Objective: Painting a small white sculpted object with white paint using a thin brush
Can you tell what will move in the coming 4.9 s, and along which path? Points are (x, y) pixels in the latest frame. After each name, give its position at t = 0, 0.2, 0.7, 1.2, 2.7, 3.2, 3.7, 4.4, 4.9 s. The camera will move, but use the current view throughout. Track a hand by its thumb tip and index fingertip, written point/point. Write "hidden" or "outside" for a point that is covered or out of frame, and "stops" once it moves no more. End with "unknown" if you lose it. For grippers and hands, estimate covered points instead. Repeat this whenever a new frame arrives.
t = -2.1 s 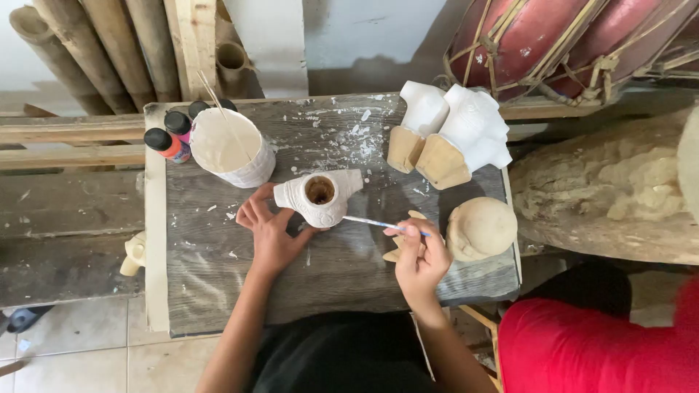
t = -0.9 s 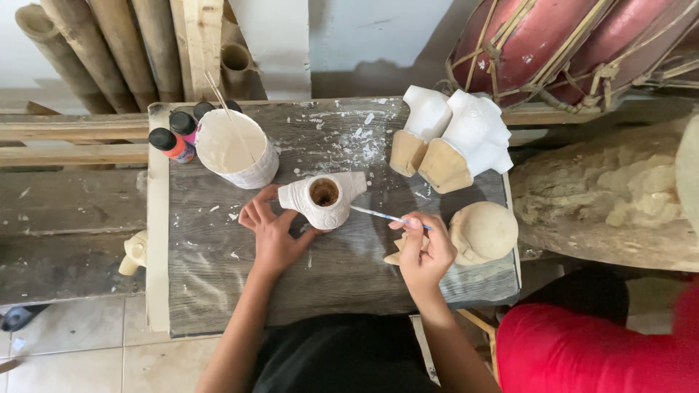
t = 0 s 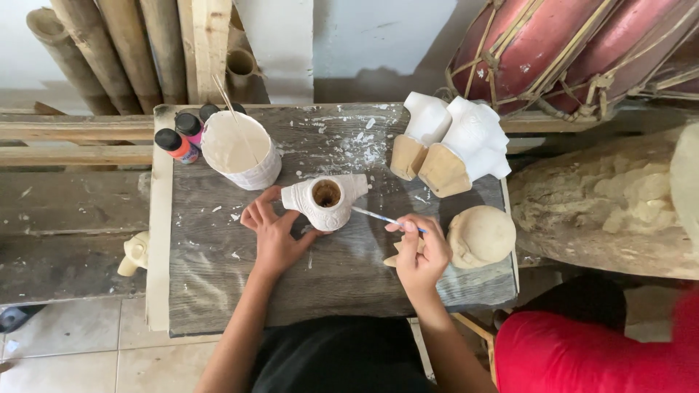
thin blue-handled paintbrush: (389, 219) (392, 219) (385, 236) (381, 236) (377, 235) (315, 257) (295, 250) stops
right hand: (410, 219)/(398, 223) (417, 220)/(402, 225) (412, 237)/(398, 243) (411, 237)/(396, 243) (406, 234)/(392, 238) (311, 274)/(314, 269) (288, 272)/(296, 271) (287, 275)/(290, 273) (294, 276)/(297, 277)

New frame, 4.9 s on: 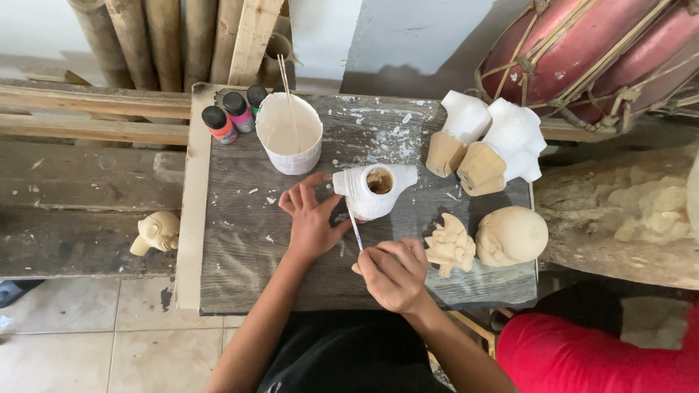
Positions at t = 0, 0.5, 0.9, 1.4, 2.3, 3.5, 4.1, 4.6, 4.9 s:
thin blue-handled paintbrush: (357, 235) (361, 239) (363, 242) (365, 241) (361, 236) (402, 239) (433, 226) (415, 229) (404, 233)
right hand: (355, 258)/(355, 260) (361, 258)/(359, 262) (361, 261)/(361, 263) (363, 262)/(362, 262) (355, 253)/(355, 254) (420, 251)/(408, 252) (462, 227)/(446, 230) (442, 228)/(426, 232) (429, 234)/(418, 238)

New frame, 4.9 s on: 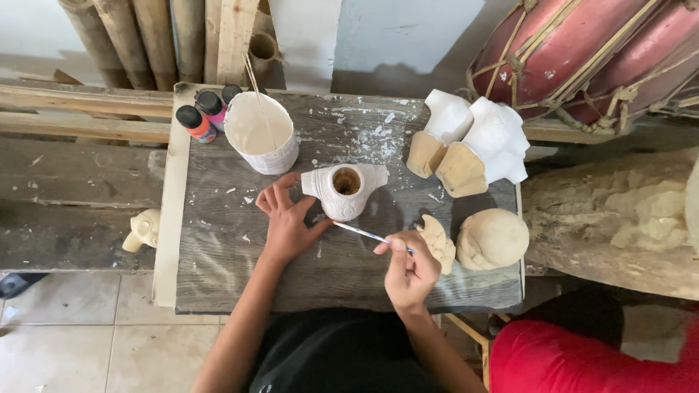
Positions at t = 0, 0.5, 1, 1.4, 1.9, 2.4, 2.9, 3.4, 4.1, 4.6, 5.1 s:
thin blue-handled paintbrush: (372, 236) (373, 235) (397, 231) (411, 215) (411, 215) (398, 231) (429, 228) (277, 116) (258, 115) (296, 86) (324, 88)
left hand: (336, 224)/(313, 206) (335, 221)/(311, 207) (333, 222)/(312, 208) (333, 222)/(312, 209) (336, 222)/(314, 205) (336, 223)/(315, 205) (335, 225)/(314, 203) (293, 204)/(265, 185) (288, 175)/(235, 150) (288, 181)/(238, 158) (282, 187)/(238, 165)
right hand: (398, 238)/(387, 242) (394, 237)/(383, 241) (425, 234)/(410, 237) (447, 213)/(430, 219) (445, 211)/(427, 216) (424, 231)/(407, 238) (477, 232)/(452, 234) (279, 104)/(283, 112) (251, 131)/(257, 135) (314, 53)/(308, 68) (349, 51)/(344, 70)

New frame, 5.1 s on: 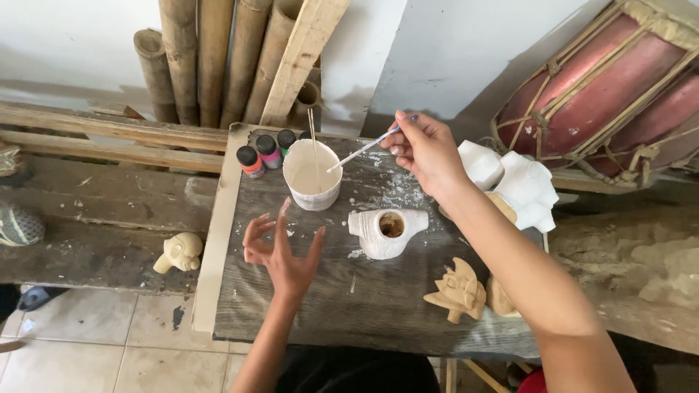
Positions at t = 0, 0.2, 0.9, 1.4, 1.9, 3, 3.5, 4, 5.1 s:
thin blue-handled paintbrush: (371, 143) (367, 141) (447, 242) (426, 253) (428, 268) (424, 273) (440, 267) (435, 268) (442, 248)
left hand: (324, 228)/(287, 207) (323, 230)/(290, 210) (335, 256)/(314, 230) (335, 263)/(318, 238) (366, 272)/(342, 237) (378, 263)/(354, 236) (377, 262)/(353, 238) (378, 264)/(353, 240) (368, 263)/(349, 248)
right hand: (397, 113)/(391, 129) (397, 111)/(390, 126) (481, 215)/(473, 225) (460, 238)/(449, 250) (455, 266)/(440, 270) (454, 276)/(440, 277) (470, 270)/(455, 269) (463, 267)/(449, 270) (465, 239)/(452, 246)

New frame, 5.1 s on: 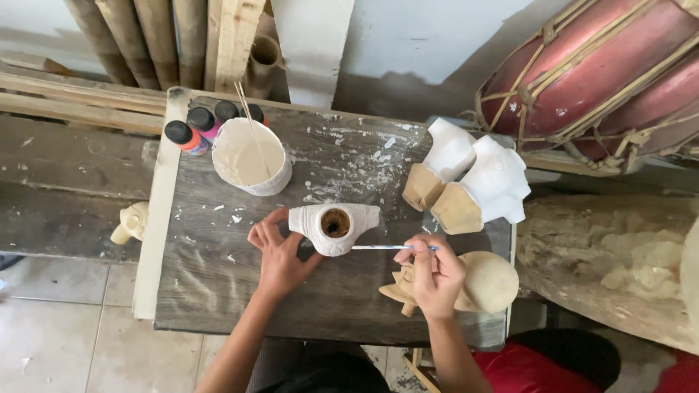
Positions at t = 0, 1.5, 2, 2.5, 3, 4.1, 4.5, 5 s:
thin blue-handled paintbrush: (394, 248) (341, 284) (330, 288) (318, 283) (316, 288) (340, 292) (369, 280) (397, 257)
right hand: (419, 240)/(405, 245) (356, 304)/(353, 292) (338, 313)/(336, 300) (317, 309)/(319, 296) (315, 312)/(318, 303) (352, 310)/(348, 302) (392, 290)/(383, 285) (428, 265)/(411, 262)

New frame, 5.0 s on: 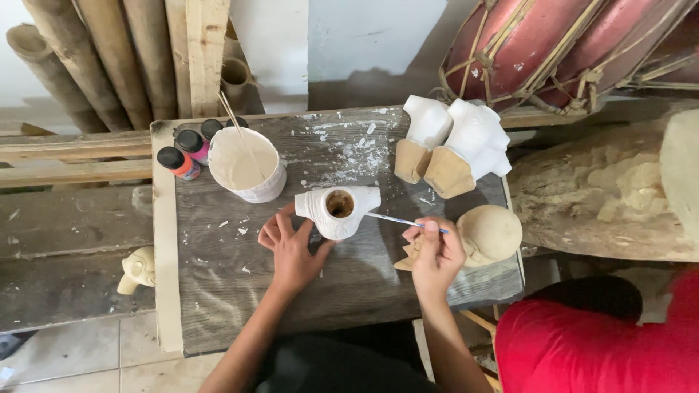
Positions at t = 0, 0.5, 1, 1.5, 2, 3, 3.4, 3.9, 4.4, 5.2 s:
thin blue-handled paintbrush: (405, 222) (402, 229) (405, 217) (407, 215) (402, 241) (381, 250) (357, 258) (316, 255) (311, 252) (321, 263)
right hand: (435, 220)/(419, 223) (435, 223)/(419, 225) (424, 213)/(410, 218) (435, 210)/(420, 215) (433, 240)/(418, 244) (408, 251)/(393, 252) (379, 262)/(368, 263) (315, 282)/(319, 274) (304, 278)/(311, 269) (325, 284)/(324, 280)

